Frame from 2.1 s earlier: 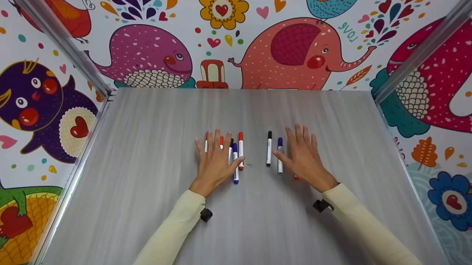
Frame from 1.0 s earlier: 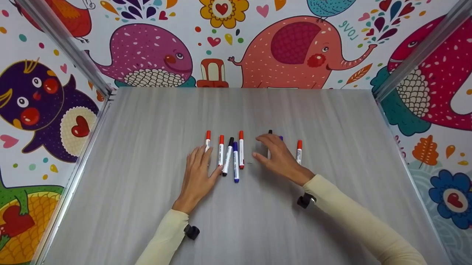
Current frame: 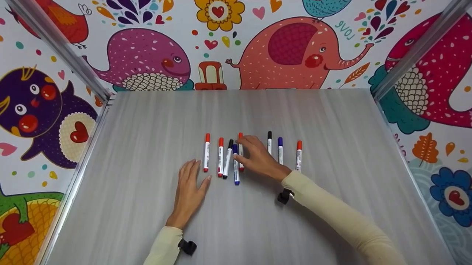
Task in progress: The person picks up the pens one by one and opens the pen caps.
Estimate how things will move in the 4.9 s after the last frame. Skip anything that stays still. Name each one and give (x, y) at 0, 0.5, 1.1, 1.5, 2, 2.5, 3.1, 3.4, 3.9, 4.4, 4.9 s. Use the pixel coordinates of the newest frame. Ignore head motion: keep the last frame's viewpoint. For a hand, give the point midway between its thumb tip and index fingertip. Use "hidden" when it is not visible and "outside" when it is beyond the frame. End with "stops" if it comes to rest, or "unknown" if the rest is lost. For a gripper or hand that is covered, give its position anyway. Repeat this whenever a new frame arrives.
white marker with red end: (206, 155) (206, 155) (206, 155) (206, 155) (207, 153) (208, 153) (217, 153) (221, 152) (232, 156) (246, 160) (255, 164)
red marker cap: (208, 138) (208, 138) (208, 138) (208, 138) (207, 136) (209, 136) (219, 135) (226, 135) (241, 137) (256, 143) (266, 149)
left hand: (205, 172) (204, 173) (206, 171) (206, 170) (207, 169) (207, 169) (214, 169) (217, 169) (226, 170) (239, 175) (248, 175)
right hand: (234, 153) (223, 153) (216, 145) (209, 141) (204, 140) (206, 141) (215, 139) (224, 137) (239, 139) (254, 145) (266, 149)

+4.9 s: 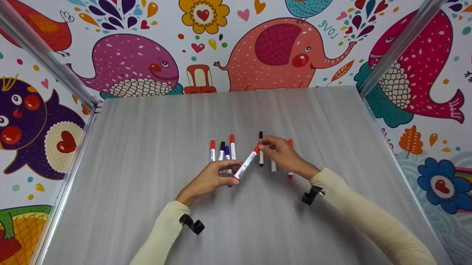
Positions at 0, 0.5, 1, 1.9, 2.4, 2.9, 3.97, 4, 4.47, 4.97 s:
red marker cap: (257, 149) (264, 155) (265, 160) (262, 166) (261, 169) (261, 170) stops
left hand: (241, 176) (244, 175) (249, 174) (251, 173) (250, 175) (249, 176) stops
right hand: (257, 149) (264, 157) (266, 162) (264, 169) (259, 175) (255, 177) stops

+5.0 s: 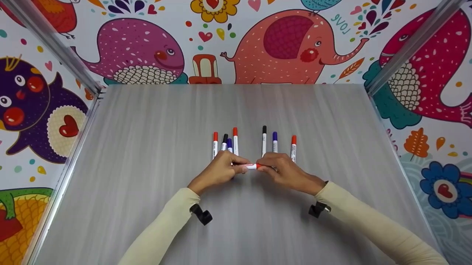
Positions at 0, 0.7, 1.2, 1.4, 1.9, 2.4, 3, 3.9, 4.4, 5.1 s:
white marker with red end: (249, 166) (242, 166) (213, 150) (209, 150) (201, 149) (193, 149) (191, 150) stops
red marker cap: (260, 166) (270, 166) (297, 144) (301, 142) (304, 142) (308, 142) (312, 143) stops
left hand: (249, 172) (237, 169) (214, 155) (208, 155) (200, 155) (194, 154) stops
right hand: (256, 173) (271, 166) (291, 148) (295, 147) (301, 146) (306, 148) (311, 148) stops

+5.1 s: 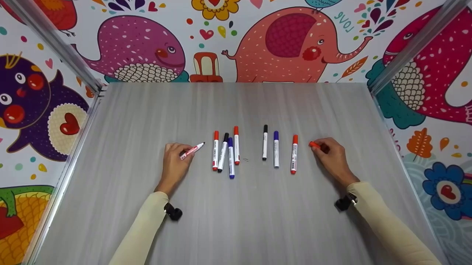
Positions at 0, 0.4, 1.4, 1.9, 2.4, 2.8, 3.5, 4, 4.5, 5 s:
left hand: (193, 154) (193, 154) (191, 155) (198, 161) (203, 167) (209, 170) (214, 169) stops
right hand: (313, 149) (314, 148) (306, 143) (293, 142) (280, 142) (273, 142) (255, 143) (244, 146) (237, 144) (228, 141)

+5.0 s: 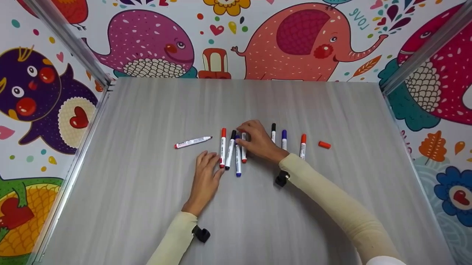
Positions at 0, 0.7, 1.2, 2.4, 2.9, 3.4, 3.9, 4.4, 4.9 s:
white marker with red end: (223, 149) (223, 149) (223, 150) (241, 154) (253, 158) (255, 157) (253, 158) (255, 159) (256, 160)
red marker cap: (223, 132) (223, 132) (223, 132) (245, 133) (258, 138) (267, 142) (271, 151) (274, 156) (273, 161)
left hand: (222, 166) (221, 165) (222, 165) (239, 165) (254, 169) (255, 166) stops
right hand: (236, 139) (224, 138) (222, 137) (243, 136) (255, 141) (263, 146) (265, 153) (268, 159) (266, 165)

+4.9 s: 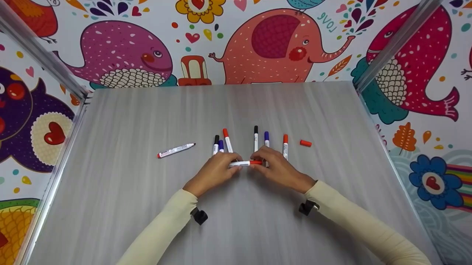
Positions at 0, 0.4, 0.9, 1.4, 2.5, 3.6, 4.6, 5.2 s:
white marker with red end: (240, 163) (240, 165) (241, 162) (241, 158) (241, 160) hidden (192, 154) (187, 160)
red marker cap: (256, 163) (255, 165) (255, 162) (253, 159) (251, 160) hidden (299, 142) (300, 146)

